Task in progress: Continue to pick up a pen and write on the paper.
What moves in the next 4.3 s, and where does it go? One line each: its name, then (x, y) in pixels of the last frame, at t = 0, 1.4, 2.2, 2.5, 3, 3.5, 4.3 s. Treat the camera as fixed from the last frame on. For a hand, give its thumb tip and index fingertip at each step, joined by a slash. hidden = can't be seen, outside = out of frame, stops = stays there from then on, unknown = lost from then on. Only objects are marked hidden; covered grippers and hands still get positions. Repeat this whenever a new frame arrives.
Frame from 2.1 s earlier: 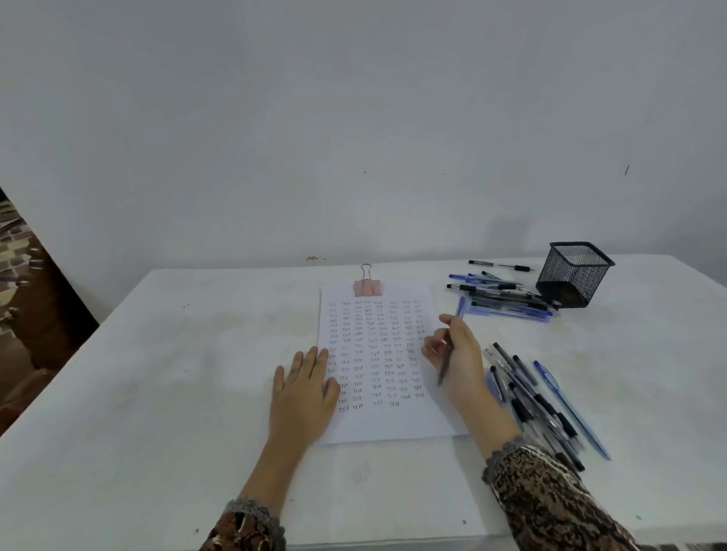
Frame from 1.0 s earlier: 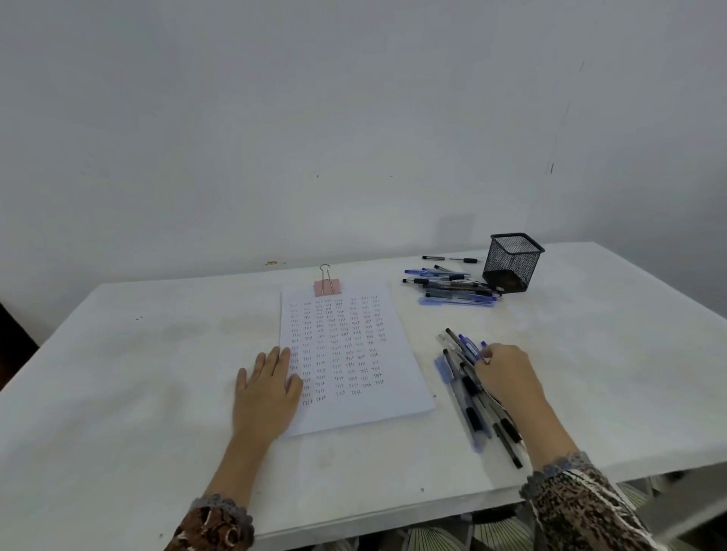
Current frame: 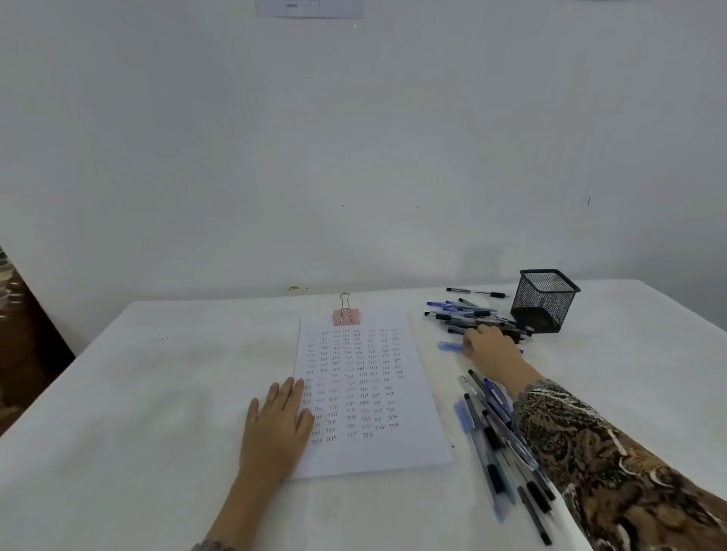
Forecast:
translucent blue capped pen: (467, 348) (364, 366) (345, 384) (391, 323) (446, 356) (432, 355) (430, 355)
left hand: (302, 414)/(297, 373) (322, 398)/(321, 411) (314, 397)/(321, 408) (311, 394)/(306, 365) (314, 405)/(301, 370) stops
right hand: (466, 343)/(467, 340) (395, 347)/(390, 349) (359, 377)/(357, 370) (397, 336)/(392, 338) (415, 371)/(433, 366) (405, 373)/(421, 371) (405, 372)/(422, 372)

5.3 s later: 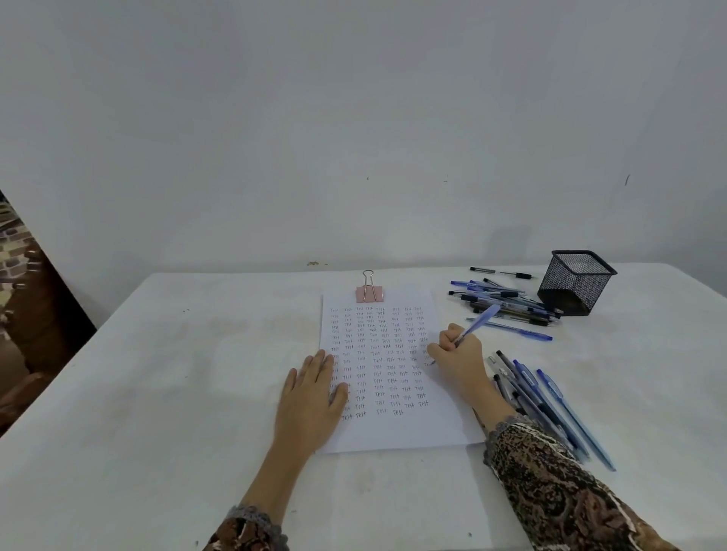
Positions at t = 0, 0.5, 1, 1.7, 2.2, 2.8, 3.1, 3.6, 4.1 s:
translucent blue capped pen: (465, 334) (465, 334) (436, 346) (376, 369) (378, 370) (375, 381) (379, 375) (402, 357) (407, 360)
left hand: (340, 385)/(327, 347) (341, 387)/(327, 347) (350, 374)/(364, 363) (373, 368)/(353, 398) (375, 365)/(353, 395) (379, 377)/(354, 402) (386, 370)/(353, 392) (375, 386)/(377, 381) (374, 385)/(376, 379)
right hand: (437, 351)/(456, 352) (439, 353)/(457, 352) (439, 313)/(441, 331) (387, 361)/(384, 365) (394, 354)/(389, 365) (386, 374)/(384, 383) (392, 365)/(390, 373) (410, 345)/(405, 350) (420, 347)/(414, 353)

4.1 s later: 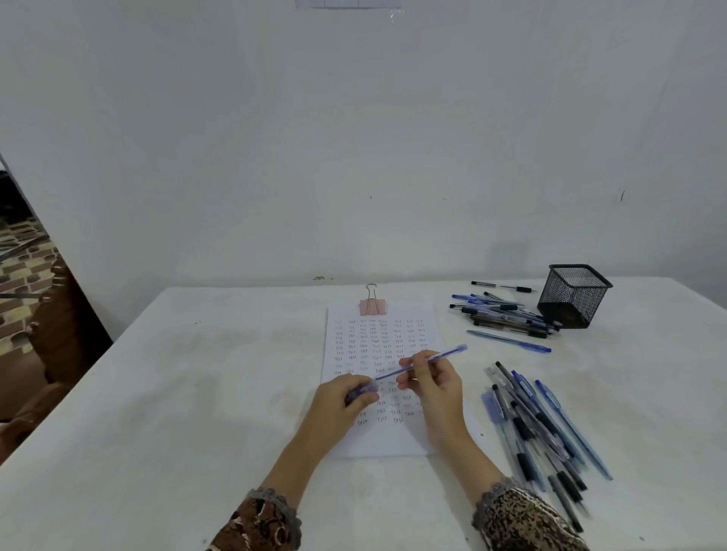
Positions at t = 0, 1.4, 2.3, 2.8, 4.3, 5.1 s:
translucent blue capped pen: (407, 369) (570, 388) (553, 409) stops
blue pen with dark blue end: (509, 341) (509, 341) (510, 343) (498, 329) (460, 353) (462, 351)
left hand: (375, 393)/(377, 387) (335, 380)/(334, 360) (343, 386)/(333, 359) (337, 382)/(329, 355) stops
right hand: (419, 356)/(413, 362) (564, 391)/(566, 386) (536, 352)/(537, 348) (538, 293)/(523, 298) (432, 368)/(451, 365) (436, 364)/(454, 363)

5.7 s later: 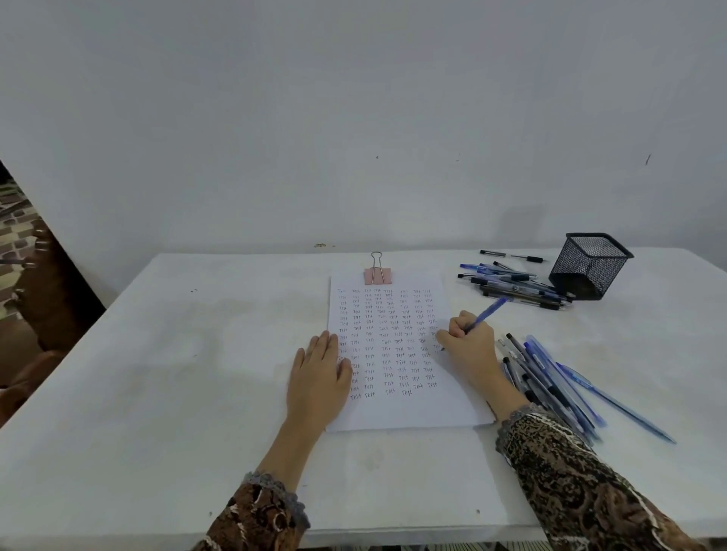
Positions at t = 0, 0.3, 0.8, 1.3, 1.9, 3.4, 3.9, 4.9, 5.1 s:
blue pen with dark blue end: (475, 323) (472, 323) (478, 297) (416, 351) (588, 327) hidden hidden hidden hidden
clear pen with black grip: hidden hidden hidden (528, 299) (528, 299) (528, 299) (519, 295) (501, 288) (474, 323)
left hand: (341, 353)/(331, 325) (341, 353)/(331, 325) (340, 346)/(345, 322) (349, 355)/(351, 334) (350, 355)/(344, 333) stops
right hand: (448, 335)/(467, 335) (447, 335)/(463, 334) (472, 279)/(463, 305) (384, 351)/(384, 355) (579, 339)/(586, 337) (520, 348)/(553, 343) (519, 290)/(515, 281) (550, 261)/(515, 278) (513, 298)/(494, 311)

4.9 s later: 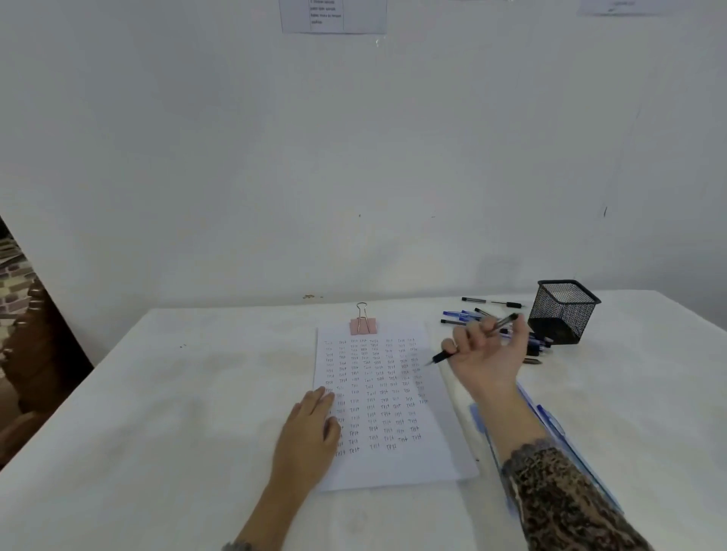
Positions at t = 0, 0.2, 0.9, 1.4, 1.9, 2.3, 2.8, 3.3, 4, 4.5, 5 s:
clear pen with black grip: (473, 340) (450, 374) (463, 376) (453, 377) (455, 378) (453, 378) (453, 378) (468, 355) (423, 384) (556, 378) (563, 440)
right hand: (516, 312)/(486, 329) (486, 348)/(469, 361) (428, 380)/(441, 374) (425, 398)/(445, 396) (426, 397)/(446, 396) (428, 396)/(448, 395) (429, 394)/(449, 395) (464, 337)/(452, 366) (446, 363)/(434, 361) (561, 377)/(579, 377) (558, 441)/(556, 436)

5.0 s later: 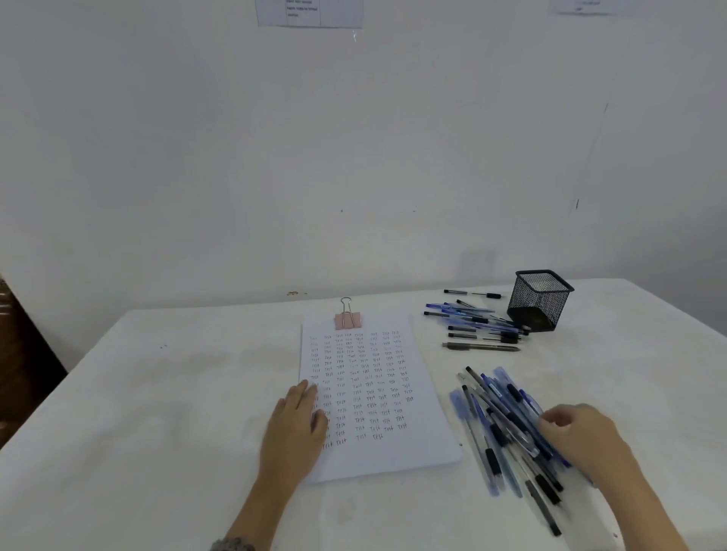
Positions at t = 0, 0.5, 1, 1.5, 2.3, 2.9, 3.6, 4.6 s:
clear pen with black grip: (540, 419) (527, 410) stops
dark gray click pen: (482, 347) (482, 347) (472, 344) (447, 311) (437, 369) (449, 377) (448, 378) (443, 378)
right hand: (537, 422)/(535, 418) (523, 398)/(522, 388) (469, 342)/(464, 340) (473, 278)/(461, 314) (451, 337)/(423, 337) (422, 390)/(441, 383) (421, 391)/(441, 387) (418, 394)/(435, 391)

